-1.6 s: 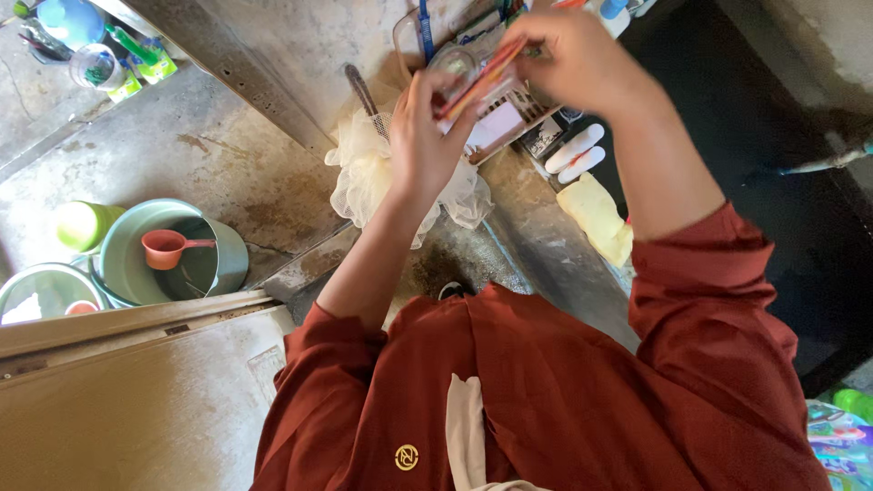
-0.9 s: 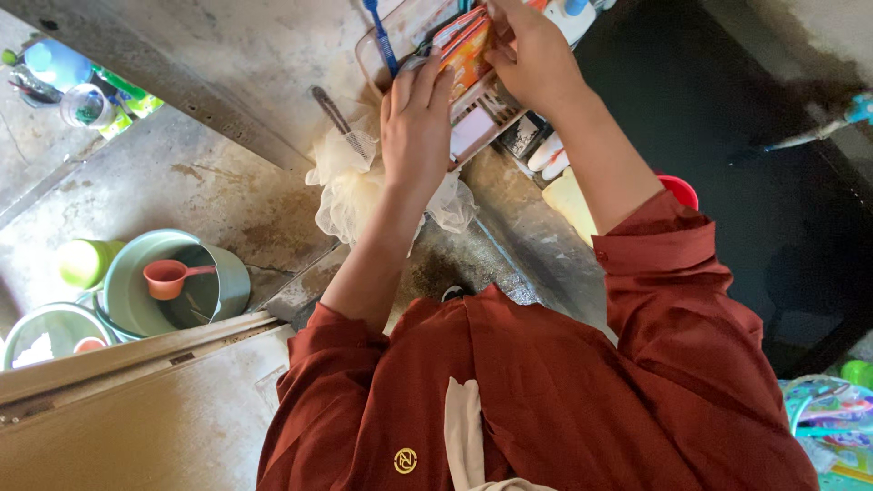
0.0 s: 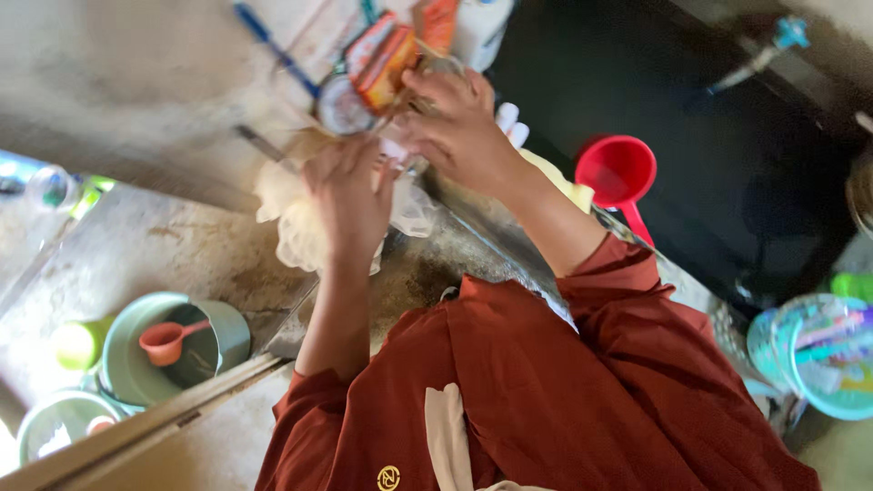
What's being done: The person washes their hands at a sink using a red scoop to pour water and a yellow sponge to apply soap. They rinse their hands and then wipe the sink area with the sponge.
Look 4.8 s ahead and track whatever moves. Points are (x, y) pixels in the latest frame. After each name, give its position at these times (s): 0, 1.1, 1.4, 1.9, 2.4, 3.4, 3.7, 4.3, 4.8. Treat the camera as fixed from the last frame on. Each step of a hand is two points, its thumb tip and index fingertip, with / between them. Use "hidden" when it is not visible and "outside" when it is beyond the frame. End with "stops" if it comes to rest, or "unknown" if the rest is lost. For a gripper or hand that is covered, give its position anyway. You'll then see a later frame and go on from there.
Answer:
long-handled green scrub brush: hidden outside outside outside outside outside outside (773, 346) (732, 349)
left hand: (396, 155)/(380, 134) (756, 192)/(768, 167) (815, 241)/(830, 219) (838, 257)/(851, 237) outside (827, 407)/(870, 387) (744, 380)/(757, 345) (747, 393)/(757, 373) (744, 391)/(751, 365)
right hand: (415, 152)/(408, 136) outside outside outside outside outside outside (823, 346)/(828, 342) outside

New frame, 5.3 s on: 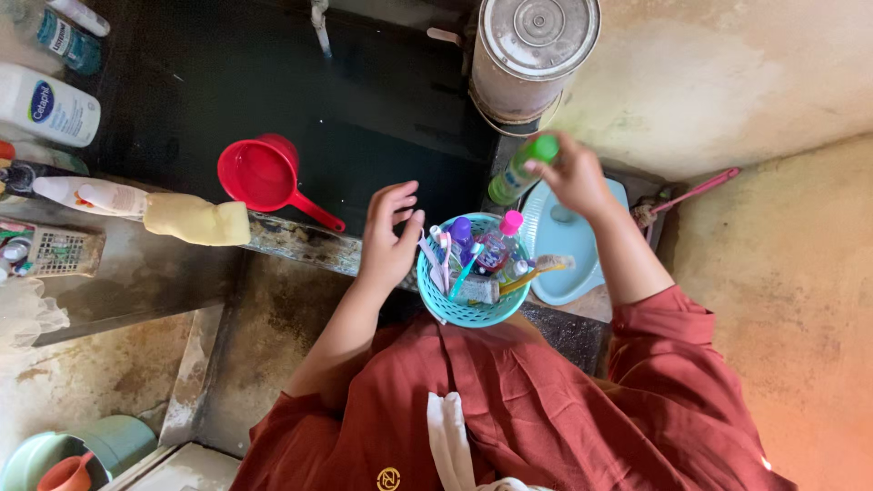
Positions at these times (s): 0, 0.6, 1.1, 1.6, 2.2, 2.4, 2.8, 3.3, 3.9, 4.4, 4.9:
green floor cleaner bottle: (522, 170) (582, 155) (638, 199) (572, 262) (525, 267) (523, 268) (518, 272) hidden hidden hidden hidden
grey paint bucket with wire handle: (529, 57) (529, 57) (529, 57) (529, 57) (529, 57) (529, 57) (529, 57) (529, 57) (533, 38) (644, 36) (584, 35)
left hand: (420, 215)/(414, 186) (545, 232)/(534, 167) (550, 255)/(536, 178) (437, 287)/(426, 247) (427, 294)/(423, 249) (430, 285)/(426, 242) (424, 284)/(421, 240) (417, 166)/(412, 134) (482, 45)/(475, 35) (558, 25)/(572, 8) (558, 24)/outside
right hand: (526, 165)/(535, 136) (680, 96)/(643, 61) (697, 194)/(718, 145) (577, 261)/(595, 245) (529, 259)/(537, 254) (524, 262)/(534, 260) (528, 262)/(539, 263) (606, 78)/(612, 71) (585, 51)/(565, 70) (672, 50)/(647, 32) (600, 84)/(582, 77)

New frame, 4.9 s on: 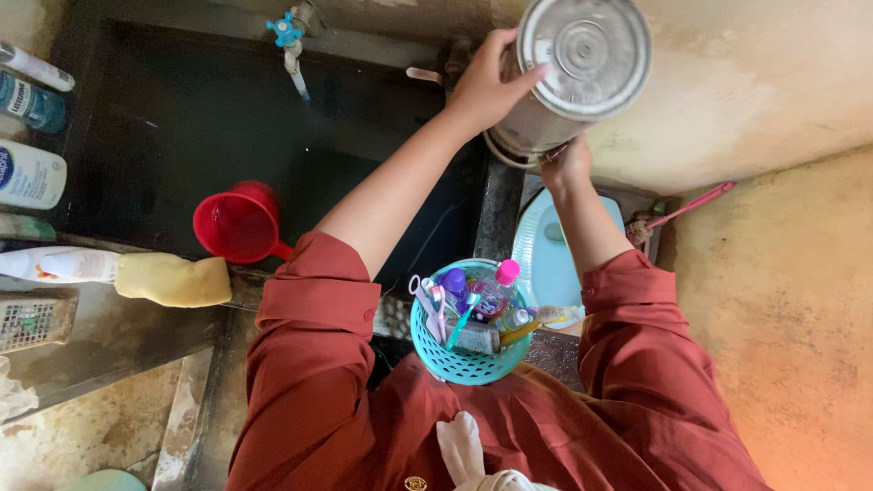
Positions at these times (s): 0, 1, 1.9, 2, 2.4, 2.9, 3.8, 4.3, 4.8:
grey paint bucket with wire handle: (566, 75) (533, 72) (487, 73) stops
blue tap handle: (284, 29) (284, 29) (284, 29) (259, 29) (249, 36) stops
short blue and white hose: (300, 83) (300, 83) (300, 83) (300, 83) (300, 83) (300, 83) (286, 107) (257, 121) (232, 131)
left hand: (542, 71)/(521, 34) (485, 80)/(467, 74) (243, 44)/(239, 32) (251, 38)/(243, 23) (271, 50)/(257, 31) (242, 58)/(248, 65) (274, 115)/(288, 114) (274, 149)/(276, 140) (231, 113)/(272, 139)
right hand: (581, 123)/(562, 114) (568, 117)/(560, 125) (423, 23)/outside (297, 48)/(291, 4) (263, 45)/(254, 22) (297, 78)/(299, 56) (282, 117)/(282, 105) (293, 168)/(296, 147) (273, 136)/(273, 142)

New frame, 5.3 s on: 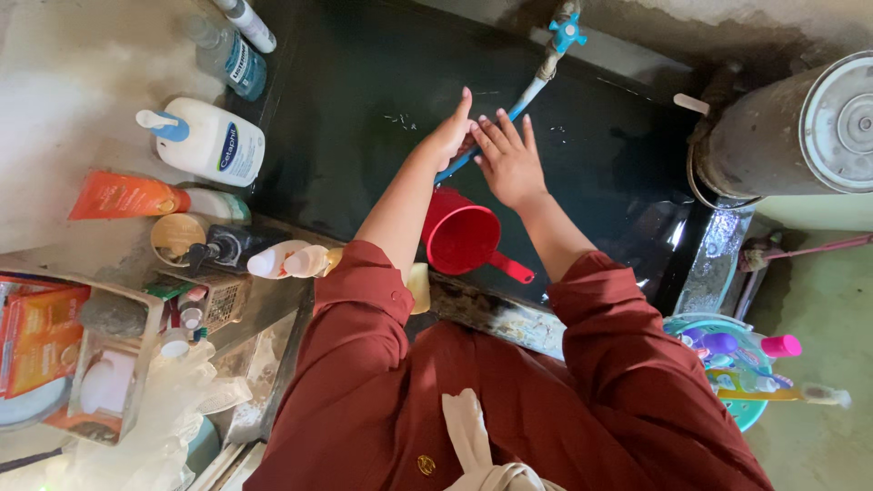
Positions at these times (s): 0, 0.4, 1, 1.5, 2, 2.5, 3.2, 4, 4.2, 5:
red water scoop: (461, 235) (461, 235) (461, 235) (461, 235) (497, 250) (504, 234) (522, 241) (488, 390) (472, 390) (442, 385)
short blue and white hose: (494, 131) (488, 136) (496, 105) stops
left hand: (461, 93)/(479, 138) (461, 103)/(481, 139) (433, 164)/(433, 183) (417, 162)/(414, 159) (453, 248)/(441, 233) (460, 217)/(446, 197) (479, 220)/(483, 213) (443, 338)/(431, 316) (438, 338)/(429, 321) (428, 316)/(424, 311)
right hand: (478, 158)/(474, 126) (517, 128)/(527, 94) (529, 172)/(523, 187) (484, 178)/(501, 168) (520, 258)/(531, 266) (536, 223)/(544, 233) (543, 219)/(560, 214) (528, 344)/(544, 339) (521, 344)/(536, 340) (456, 261)/(467, 271)

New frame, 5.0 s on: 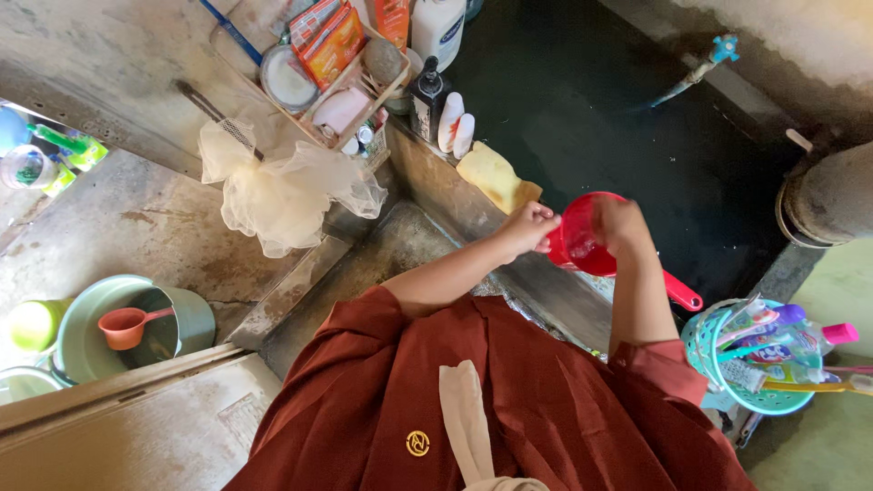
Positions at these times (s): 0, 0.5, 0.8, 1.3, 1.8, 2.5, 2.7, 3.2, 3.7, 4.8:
left hand: (557, 220)/(550, 220) (403, 105)/(411, 109) (395, 91)/(414, 80) (397, 95)/(428, 79) (454, 112)/(486, 93) (506, 133)/(529, 122) (514, 147)/(534, 129) (511, 163)/(530, 148) (483, 113)/(487, 140) (525, 126)/(523, 148)
right hand: (585, 201)/(586, 217) (442, 87)/(439, 69) (435, 89)/(416, 55) (443, 69)/(447, 41) (453, 137)/(472, 96) (507, 148)/(529, 111) (516, 153)/(544, 118) (513, 155)/(536, 122) (501, 163)/(488, 152) (522, 164)/(517, 152)

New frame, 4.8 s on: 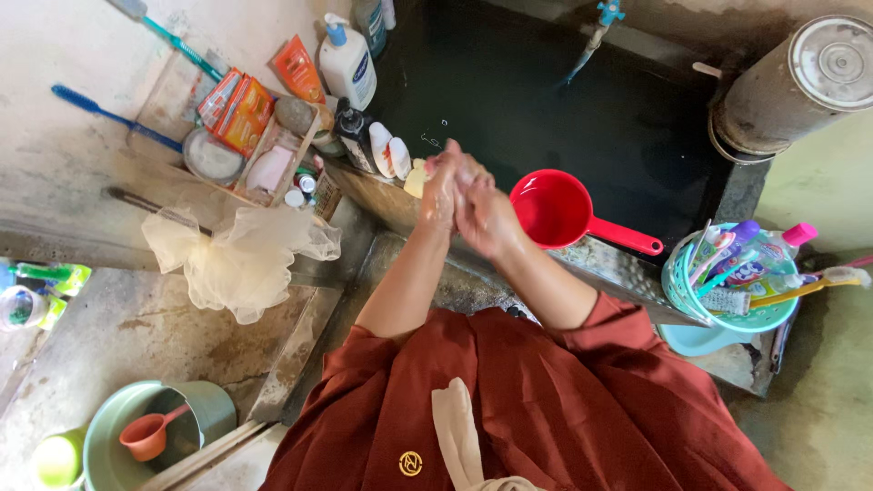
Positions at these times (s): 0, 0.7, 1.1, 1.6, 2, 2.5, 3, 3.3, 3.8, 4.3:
red water scoop: (551, 209) (546, 218) (666, 189) outside outside outside outside outside outside (702, 145)
left hand: (446, 143)/(453, 163) (472, 175)/(476, 179) (562, 148)/(561, 150) outside outside outside outside outside outside (570, 177)/(555, 184)
right hand: (461, 175)/(454, 166) (575, 222)/(582, 251) (682, 234)/(677, 263) outside outside outside outside outside outside (687, 199)/(688, 199)

